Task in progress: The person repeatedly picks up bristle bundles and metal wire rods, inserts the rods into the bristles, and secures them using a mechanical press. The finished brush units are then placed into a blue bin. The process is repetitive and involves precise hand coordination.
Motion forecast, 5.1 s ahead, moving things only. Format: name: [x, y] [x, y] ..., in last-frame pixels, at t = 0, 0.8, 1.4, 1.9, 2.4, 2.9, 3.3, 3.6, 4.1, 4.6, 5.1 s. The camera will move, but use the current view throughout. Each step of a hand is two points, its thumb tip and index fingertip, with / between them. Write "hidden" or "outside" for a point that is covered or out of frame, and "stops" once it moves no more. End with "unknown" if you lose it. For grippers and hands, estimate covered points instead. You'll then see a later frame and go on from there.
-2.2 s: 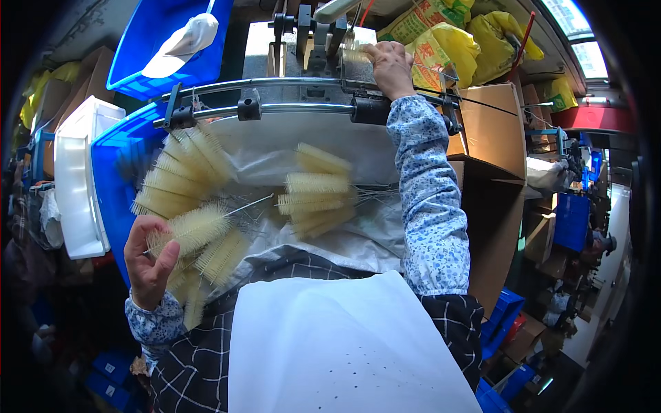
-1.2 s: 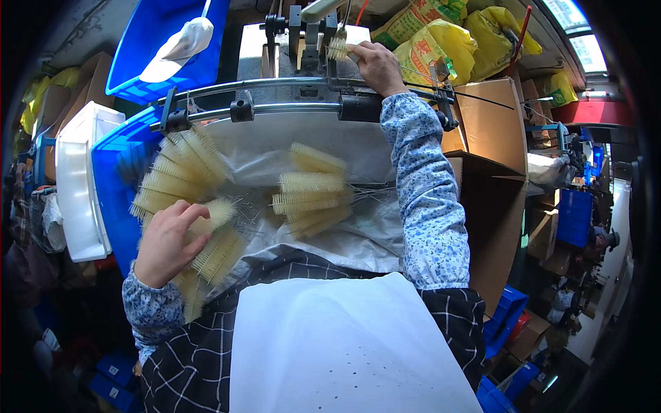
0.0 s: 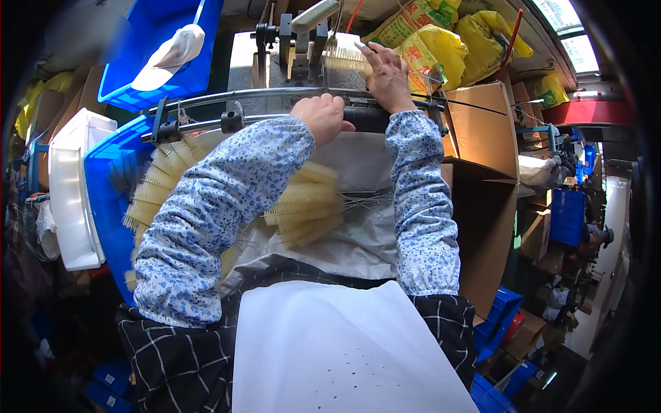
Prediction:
bottle brush with wire handle: [348, 60] [357, 62] [356, 60] [355, 59] [356, 61] [348, 57] [335, 55] [309, 50] [297, 46] [366, 51] [362, 51]
bottle brush with wire handle: [214, 271] [214, 271] [214, 271] [214, 271] [214, 271] [214, 271] [214, 271] [214, 271] [224, 260] [202, 233] [199, 254]
sliding machine carriage with black grip: [367, 117] [368, 118] [370, 119] [372, 118] [371, 119] [362, 116] [346, 114] [319, 111] [307, 108] [382, 110] [378, 111]
left hand: [354, 127]/[329, 110] [353, 127]/[327, 108] [354, 128]/[330, 108] [354, 127]/[331, 107] [355, 128]/[329, 108] [249, 196]/[240, 177] [208, 270]/[195, 243] [225, 295]/[207, 263] [219, 277]/[208, 249] [193, 260]/[195, 247] [124, 235]/[119, 201]
right hand: [366, 70]/[362, 49] [396, 73]/[390, 65] [391, 65]/[388, 63] [391, 60]/[387, 59] [385, 81]/[396, 64] [382, 77]/[389, 65] [370, 76]/[373, 64] [345, 71]/[351, 58] [335, 64]/[341, 53] [399, 74]/[404, 61] [247, 235]/[217, 213]

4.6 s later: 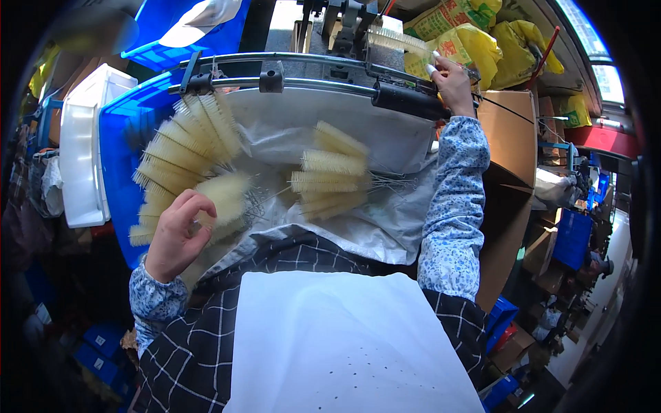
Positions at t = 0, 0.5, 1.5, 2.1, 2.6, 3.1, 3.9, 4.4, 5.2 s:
bottle brush with wire handle: [219, 200] [212, 222] hidden hidden hidden hidden hidden hidden hidden
bottle brush with wire handle: hidden hidden hidden hidden hidden hidden hidden [294, 120] [476, 126]
large bunch of bottle brushes: [184, 150] [184, 150] [193, 179] [204, 175] [217, 177] [223, 187] [241, 175] [214, 196] [212, 177]
left hand: [205, 227]/[210, 214] [137, 196]/[135, 162] [142, 191]/[162, 191] [164, 216]/[178, 209] [172, 201]/[187, 192] [189, 200]/[204, 192] [200, 169]/[213, 163] [157, 215]/[176, 205] [118, 224]/[129, 206]
right hand: [429, 68]/[435, 56] [262, 207]/[235, 182] [261, 197]/[250, 175] [267, 193]/[255, 171] [255, 186]/[248, 171] [251, 198]/[240, 179] [258, 154]/[259, 133] [268, 143]/[277, 116] [451, 144]/[448, 120]

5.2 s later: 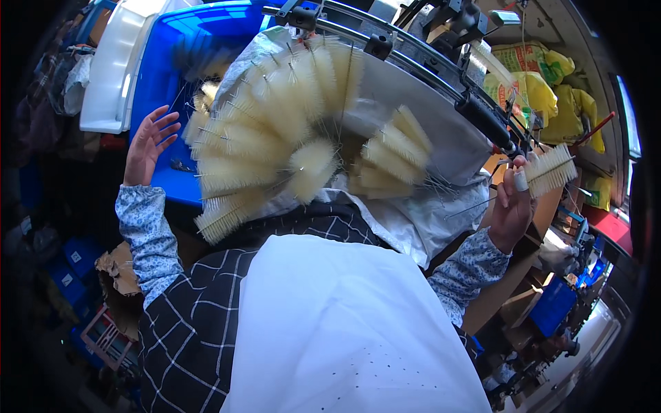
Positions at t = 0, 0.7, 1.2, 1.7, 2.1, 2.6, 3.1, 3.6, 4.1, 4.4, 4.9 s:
bottle brush with wire handle: [547, 171] [482, 73] [327, 220] [325, 238] [306, 231] [276, 219] [255, 221] [259, 220] [257, 226] [256, 224] [291, 240]
left hand: [149, 121]/[167, 108] [295, 186]/[314, 162] [304, 213]/[315, 205] [313, 265]/[338, 243] [316, 272]/[338, 247] [290, 250]/[307, 225] [255, 242]/[277, 220] [258, 243]/[280, 223] [255, 250]/[280, 228] [252, 251]/[279, 228] [251, 253]/[275, 244]
right hand: [525, 177]/[525, 155] [484, 94]/[497, 71] [394, 180]/[390, 141] [523, 112]/[528, 102] [535, 105]/[533, 99] [534, 105]/[531, 100] [537, 105]/[537, 101] [533, 118]/[531, 117] [538, 104]/[536, 102] [534, 127]/[533, 124] [533, 115]/[535, 113]

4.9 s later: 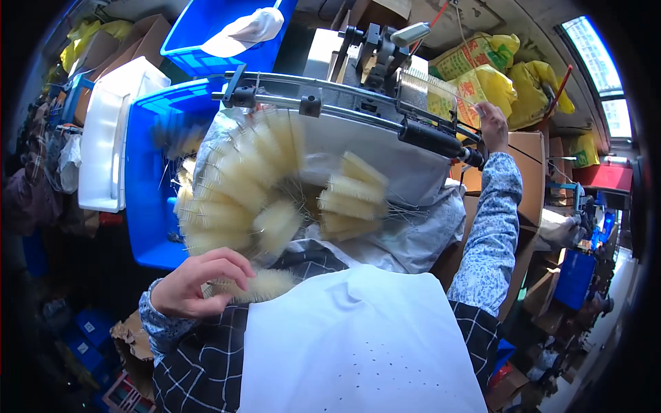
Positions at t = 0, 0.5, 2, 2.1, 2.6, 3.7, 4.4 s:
bottle brush with wire handle: [430, 85] [430, 83] [446, 148] [445, 147] [439, 144] [334, 175] [334, 175]
bottle brush with wire handle: [256, 286] [254, 282] [276, 277] [276, 277] [275, 278] [312, 256] [419, 85]
left hand: [227, 299]/[243, 290] [219, 296]/[236, 286] [242, 281]/[249, 267] [242, 282]/[250, 269] [242, 284]/[249, 271] [283, 270]/[293, 234] [261, 245]/[275, 230]
right hand: [479, 108]/[480, 106] [483, 105]/[482, 100] [442, 204]/[429, 204] [441, 203]/[428, 202] [432, 203]/[420, 201] [332, 258]/[318, 241] [432, 97]/[425, 82]

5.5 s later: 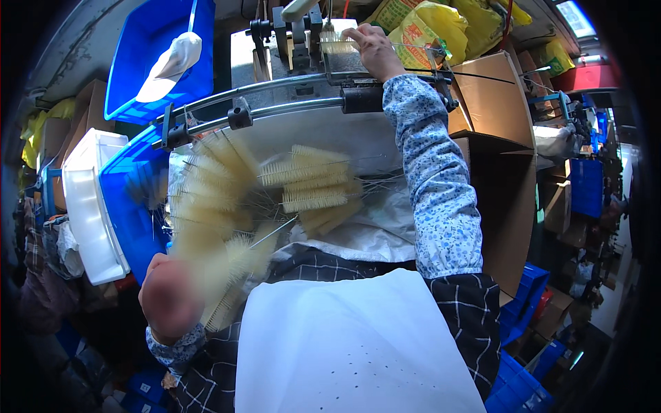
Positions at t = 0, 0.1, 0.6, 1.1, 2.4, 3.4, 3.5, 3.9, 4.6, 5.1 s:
bottle brush with wire handle: [339, 42] [340, 42] [349, 46] [336, 46] [339, 46] [331, 42] [330, 42] [324, 42] [294, 39] [371, 36]
bottle brush with wire handle: [222, 263] [224, 261] [239, 248] stops
sliding machine carriage with black grip: [367, 99] [367, 99] [381, 102] [354, 95] [353, 94] [343, 93] [342, 93] [337, 91] [288, 92] [342, 86]
left hand: [196, 300]/[184, 281] [199, 292]/[188, 272] [318, 153]/[334, 99] [455, 110]/[442, 72] [462, 110]/[447, 72] [459, 105]/[441, 72] [458, 103]/[440, 72] unknown
right hand: [361, 43]/[343, 35] [360, 43]/[344, 35] [373, 60]/[377, 33] [373, 64]/[393, 42] [376, 62]/[385, 40] [371, 60]/[377, 46] [369, 60]/[375, 46] [365, 60]/[371, 46] [334, 53]/[338, 37] [406, 53]/[409, 40]

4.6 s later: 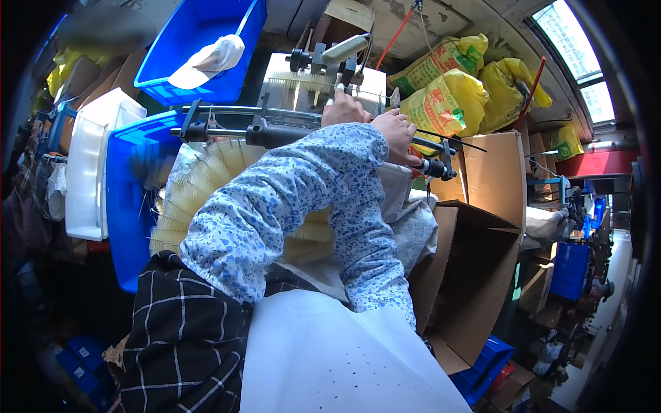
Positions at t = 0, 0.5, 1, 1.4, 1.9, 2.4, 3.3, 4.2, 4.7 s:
bottle brush with wire handle: [305, 84] [375, 97] [384, 91] [413, 101] [304, 227] stops
bottle brush with wire handle: [196, 255] [196, 255] [196, 255] [212, 247] [184, 259] [231, 283] [371, 100] [366, 100] [370, 95]
bottle brush with wire handle: hidden hidden [240, 257] [240, 257] [240, 257] [240, 257] [244, 252] [208, 263] [207, 264]
sliding machine carriage with black grip: [281, 135] [323, 143] [376, 156] stops
left hand: [418, 165]/[407, 130] [471, 184]/[468, 153] [197, 251]/[206, 222] [199, 258]/[207, 233] [163, 266]/[173, 250] [217, 292]/[216, 277] [236, 283]/[242, 268] [177, 275]/[183, 266] [184, 275]/[190, 266]
right hand: [332, 108]/[341, 94] [401, 121]/[409, 108] [426, 107]/[433, 97] [455, 125]/[452, 122] [363, 232]/[351, 196] [254, 295]/[240, 254] [384, 116]/[380, 102] [380, 110]/[372, 98] [388, 107]/[388, 90]

